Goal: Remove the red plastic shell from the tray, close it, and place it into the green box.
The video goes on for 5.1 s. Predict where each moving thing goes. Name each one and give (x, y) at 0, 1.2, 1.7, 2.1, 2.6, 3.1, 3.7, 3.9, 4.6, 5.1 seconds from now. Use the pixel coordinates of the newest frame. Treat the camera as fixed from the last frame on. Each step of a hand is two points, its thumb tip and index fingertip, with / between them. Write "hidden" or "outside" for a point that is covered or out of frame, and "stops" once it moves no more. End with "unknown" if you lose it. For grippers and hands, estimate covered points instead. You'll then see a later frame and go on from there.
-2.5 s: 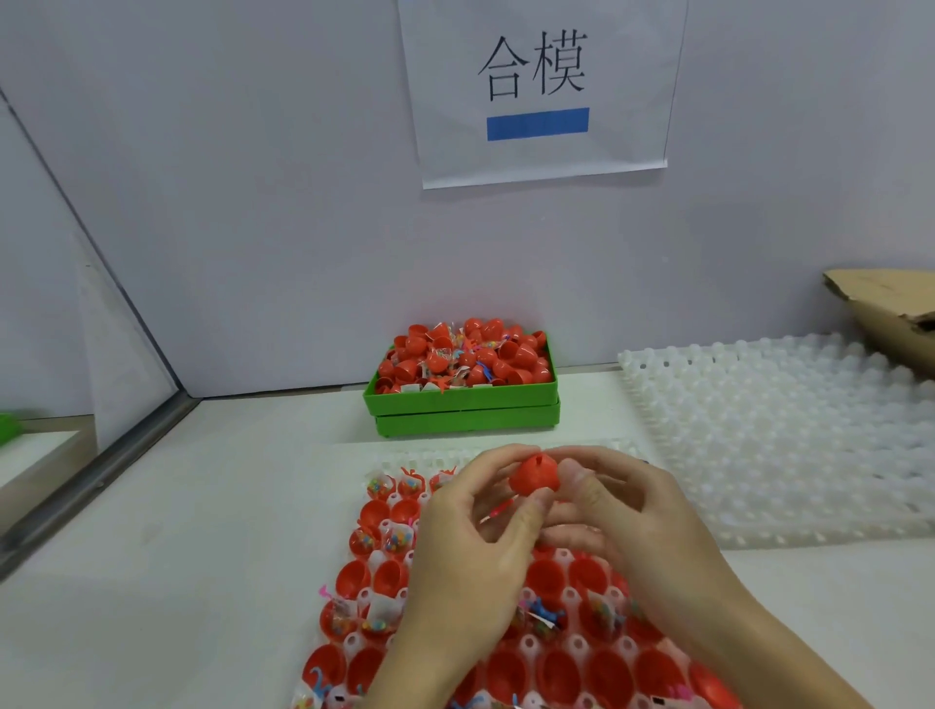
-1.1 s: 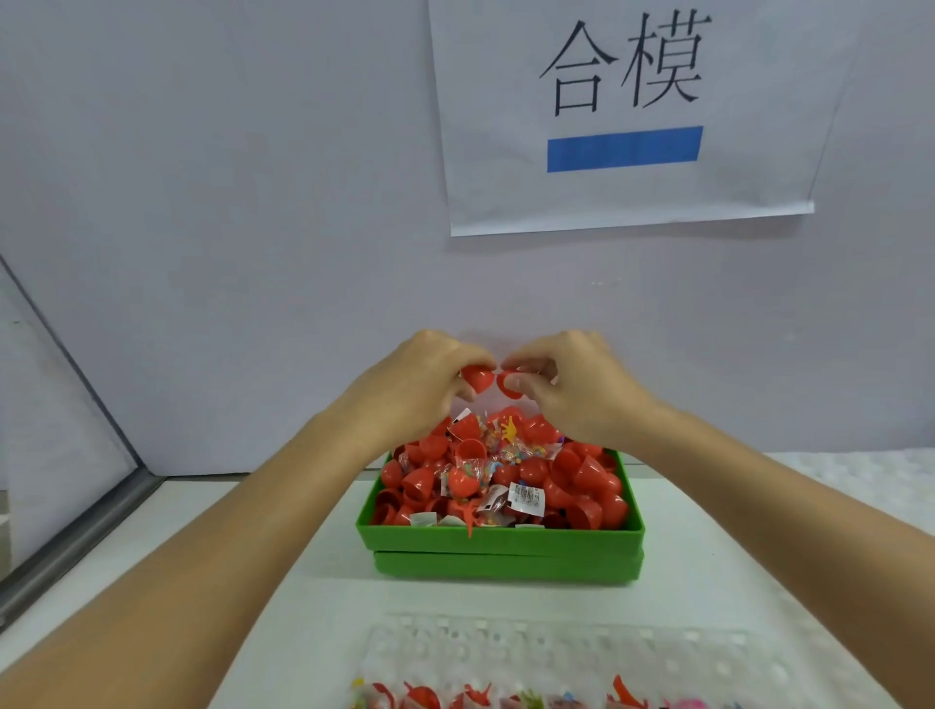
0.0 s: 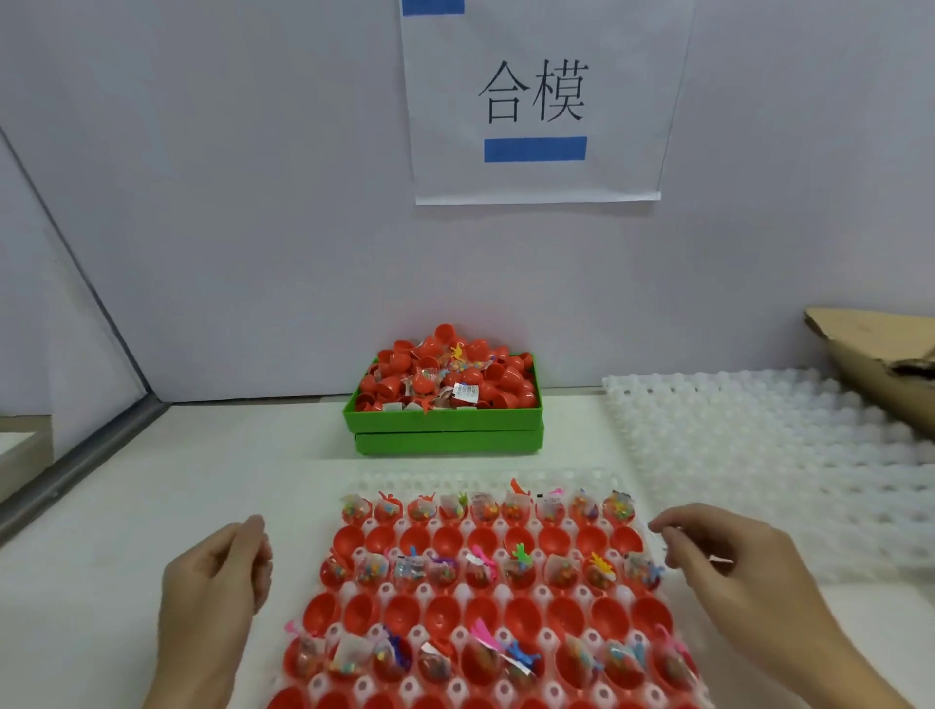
red plastic egg shell: (622, 523) (601, 510) (551, 573) (550, 562) (556, 560) (570, 573) (580, 581) (583, 574) (571, 564) (572, 570)
left hand: (258, 520)/(267, 570) (429, 506)/(444, 509) (550, 597)/(555, 538) (546, 586)/(548, 524) (567, 602)/(548, 537) (571, 610)/(549, 541) (576, 607)/(563, 545) (571, 600)/(564, 546) (551, 573)/(563, 553) (550, 580)/(557, 568)
right hand: (666, 541)/(650, 545) (613, 500)/(591, 506) (576, 557)/(545, 568) (557, 580)/(542, 535) (565, 565)/(540, 536) (558, 560)/(556, 565) (545, 586)/(563, 575) (551, 584)/(574, 572) (560, 591)/(554, 551) (562, 604)/(551, 559)

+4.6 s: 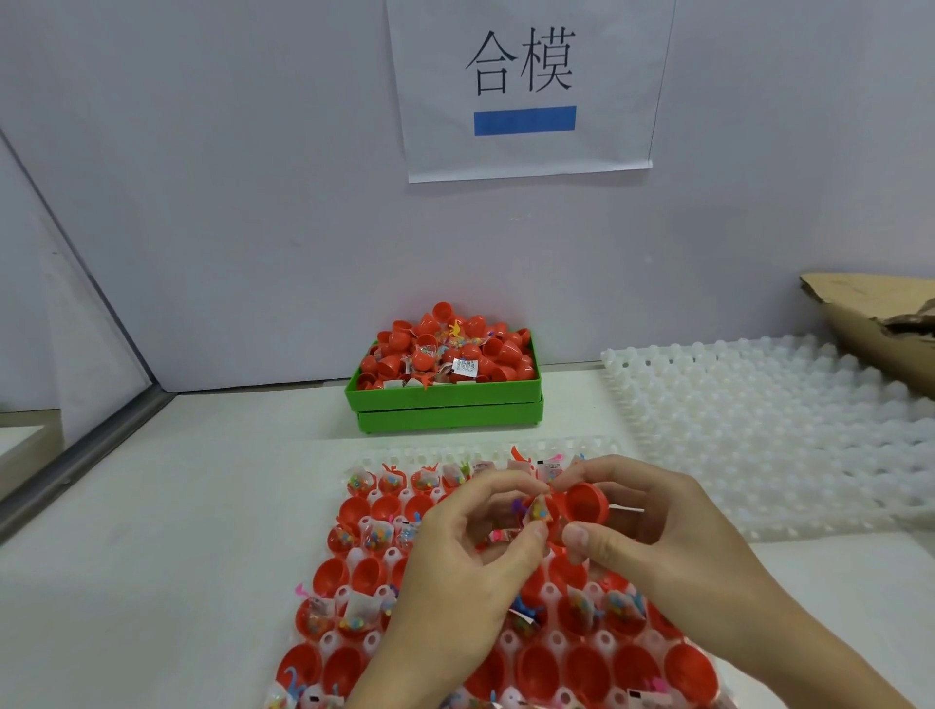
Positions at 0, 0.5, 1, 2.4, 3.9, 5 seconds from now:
left hand: (549, 522)/(559, 501) (548, 528)/(554, 516) (537, 516)/(553, 451) (538, 511)/(569, 491) (542, 526)/(559, 499) (546, 531)/(562, 481)
right hand: (558, 537)/(550, 498) (560, 549)/(548, 504) (559, 537)/(550, 478) (559, 527)/(531, 469) (551, 544)/(540, 498) (546, 539)/(542, 480)

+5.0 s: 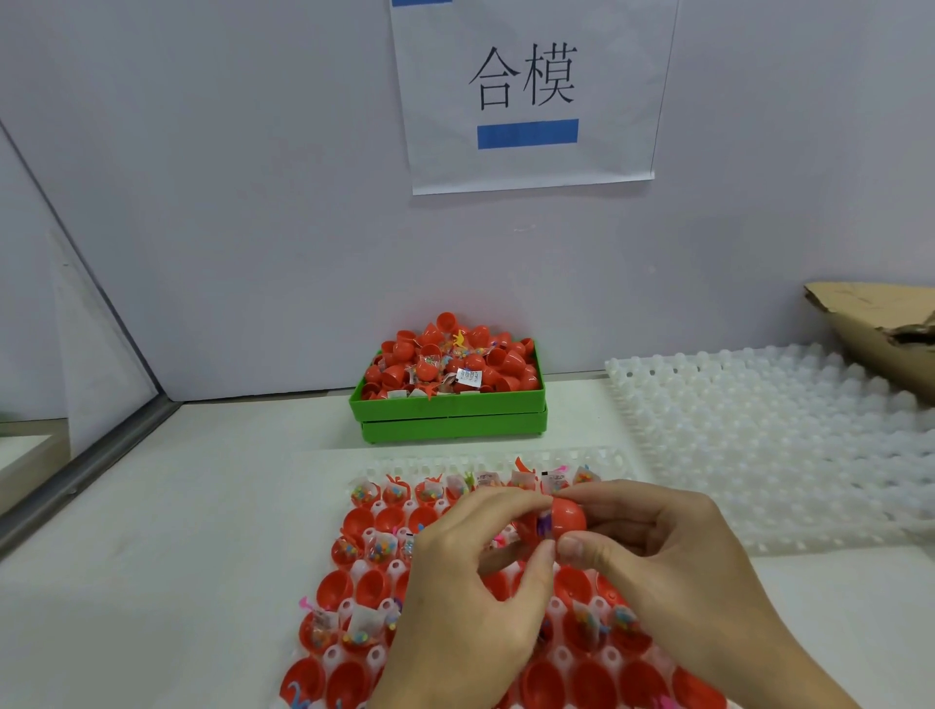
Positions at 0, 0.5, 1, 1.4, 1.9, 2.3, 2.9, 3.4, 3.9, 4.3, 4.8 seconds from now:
red plastic egg shell: (557, 522) (553, 520) (550, 518) (548, 525) (548, 543) (537, 535) (554, 531) (550, 523) (540, 517) (538, 522) (548, 508)
left hand: (551, 545)/(567, 495) (549, 551)/(563, 505) (553, 543)/(558, 490) (550, 545)/(553, 489) (512, 545)/(547, 508) (516, 546)/(544, 500) (572, 540)/(583, 509) (558, 516)/(571, 498) (516, 491)/(547, 495) (555, 549)/(535, 486) (538, 510)/(544, 491)
right hand: (551, 553)/(546, 493) (551, 553)/(543, 501) (554, 530)/(550, 497) (558, 534)/(543, 499) (565, 549)/(529, 525) (527, 557)/(507, 523) (551, 541)/(518, 507) (538, 546)/(517, 501) (556, 534)/(533, 503) (544, 538)/(534, 501) (553, 519)/(543, 494)

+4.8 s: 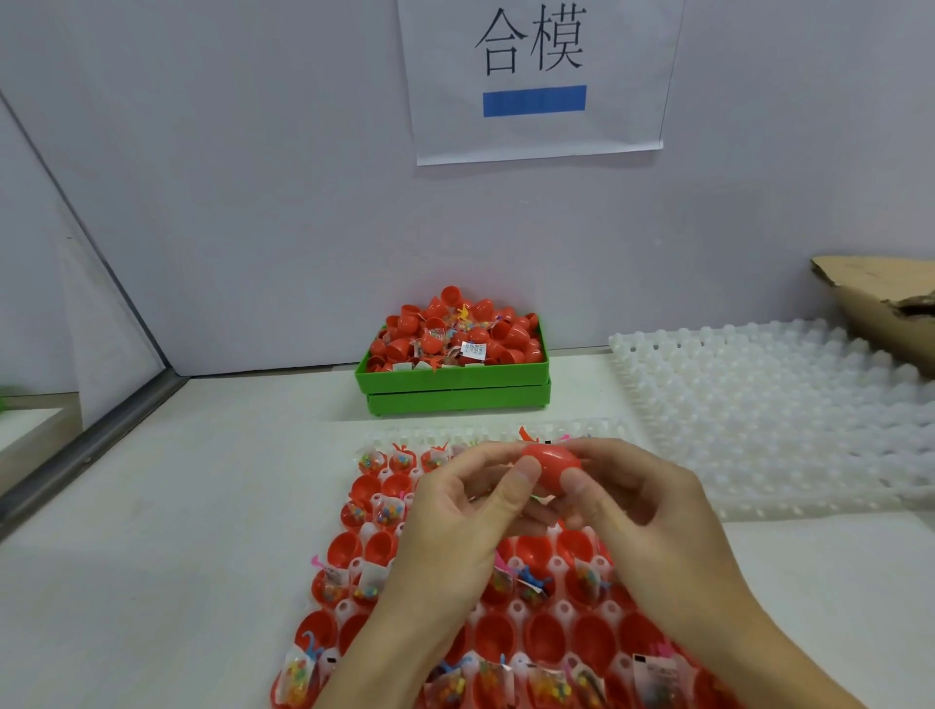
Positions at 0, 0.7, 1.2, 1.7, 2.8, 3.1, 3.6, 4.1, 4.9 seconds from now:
red plastic egg shell: (552, 468) (634, 425) hidden hidden hidden hidden hidden hidden hidden
red plastic egg shell: (594, 455) (594, 455) (594, 455) (594, 455) (560, 483) (550, 492) (574, 481) (569, 490) (567, 480)
left hand: (543, 469)/(548, 453) (546, 499)/(557, 475) unknown
right hand: (558, 478)/(547, 454) (646, 424)/(623, 426) unknown

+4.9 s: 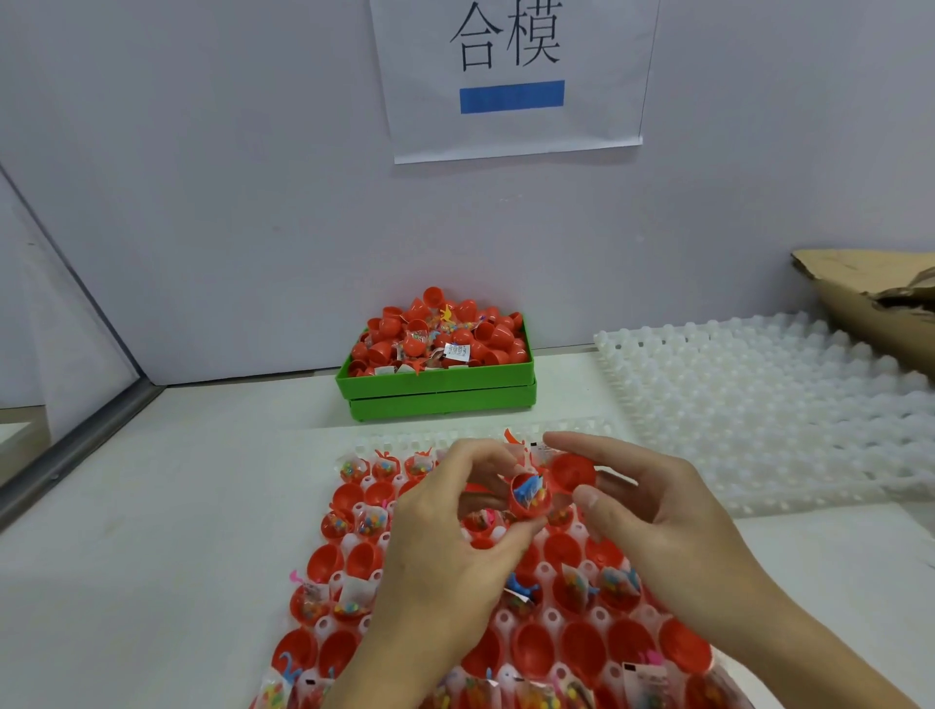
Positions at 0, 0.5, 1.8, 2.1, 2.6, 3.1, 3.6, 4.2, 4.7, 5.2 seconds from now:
left hand: (547, 515)/(532, 469) (545, 513)/(551, 479) (532, 506)/(547, 463) (535, 504)/(544, 460) (542, 509)/(547, 462) (538, 507)/(546, 464) (537, 513)/(549, 471) (529, 511)/(542, 448) (560, 512)/(549, 449) (545, 516)/(535, 453)
right hand: (568, 491)/(538, 445) (546, 515)/(539, 449) (559, 510)/(548, 464) (557, 503)/(550, 453) (558, 504)/(550, 458) (569, 506)/(551, 458) (574, 505)/(549, 466) (513, 522)/(514, 460) (551, 514)/(533, 459) (542, 527)/(525, 465)

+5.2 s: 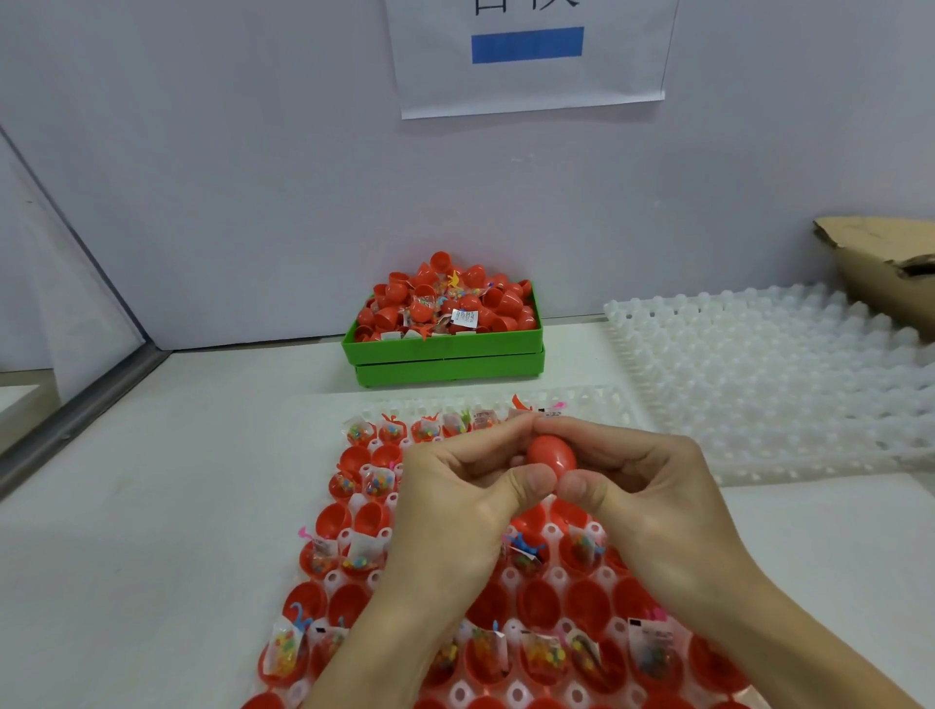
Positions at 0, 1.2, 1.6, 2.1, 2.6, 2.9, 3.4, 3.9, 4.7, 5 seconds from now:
red plastic egg shell: (551, 458) (549, 436) (555, 432) (557, 455) (550, 455) (551, 447) (561, 456) (530, 437) (668, 347) (836, 215)
left hand: (555, 475)/(545, 415) (568, 458)/(562, 402) (565, 463)/(554, 421) (538, 477)/(557, 430) (525, 473)/(549, 426) (555, 474)/(556, 428) (565, 485)/(555, 399) (563, 473)/(552, 423) (547, 449)/(563, 429) (529, 459)/(566, 467)
right hand: (552, 485)/(536, 424) (559, 463)/(554, 410) (569, 442)/(551, 415) (569, 469)/(557, 424) (563, 470)/(540, 433) (533, 477)/(531, 418) (546, 484)/(533, 434) (565, 437)/(530, 456) (617, 380)/(601, 368) (839, 215)/(797, 234)

